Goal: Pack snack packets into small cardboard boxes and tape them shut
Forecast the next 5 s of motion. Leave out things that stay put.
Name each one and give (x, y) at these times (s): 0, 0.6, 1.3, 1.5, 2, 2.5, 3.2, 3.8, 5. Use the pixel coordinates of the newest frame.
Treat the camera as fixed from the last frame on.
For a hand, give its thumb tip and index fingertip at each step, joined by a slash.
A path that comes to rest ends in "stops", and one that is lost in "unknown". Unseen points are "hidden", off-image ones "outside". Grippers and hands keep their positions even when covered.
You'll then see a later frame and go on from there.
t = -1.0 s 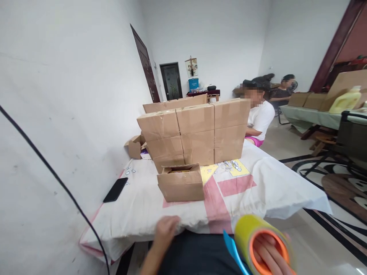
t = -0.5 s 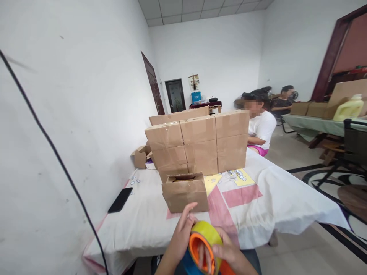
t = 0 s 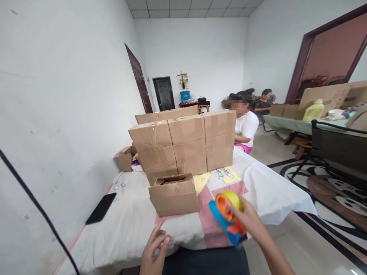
blue and orange tape dispenser with yellowish roll: (228, 216) (235, 184) stops
strip of clear tape: hidden (168, 223) (165, 211) (161, 212) (158, 218) (166, 206) (170, 184) (173, 184) (174, 182)
left hand: (169, 235)/(172, 237) (168, 229)/(169, 227) (166, 218)/(171, 211) (163, 220)/(167, 214) (164, 228)/(167, 223) (158, 214)/(161, 210) (169, 195)/(169, 185) (173, 202)/(172, 187) (179, 201)/(182, 189)
right hand: (224, 202)/(226, 199) (207, 189)/(209, 180) (163, 217)/(160, 204) (161, 212)/(159, 208) (155, 214)/(160, 216) (174, 192)/(176, 197) (169, 181)/(172, 183) (173, 177)/(174, 179) (206, 166)/(210, 167)

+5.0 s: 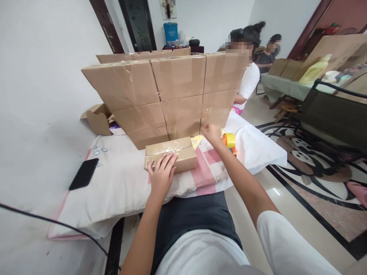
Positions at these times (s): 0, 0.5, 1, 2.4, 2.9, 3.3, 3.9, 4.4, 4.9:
blue and orange tape dispenser with yellowish roll: (229, 144) (241, 139) (244, 138) stops
left hand: (174, 166)/(176, 154) (173, 165)/(174, 151) (173, 165)/(175, 151) (165, 165)/(166, 154) (167, 167)/(166, 153) (171, 167)/(166, 153) stops
right hand: (202, 130)/(205, 130) (236, 132)/(243, 130) (221, 134)/(223, 133) (192, 152)/(191, 154) (188, 153)/(188, 155) (189, 155)/(185, 156) (191, 160)/(185, 153) (190, 164)/(185, 157) (190, 165)/(193, 150)

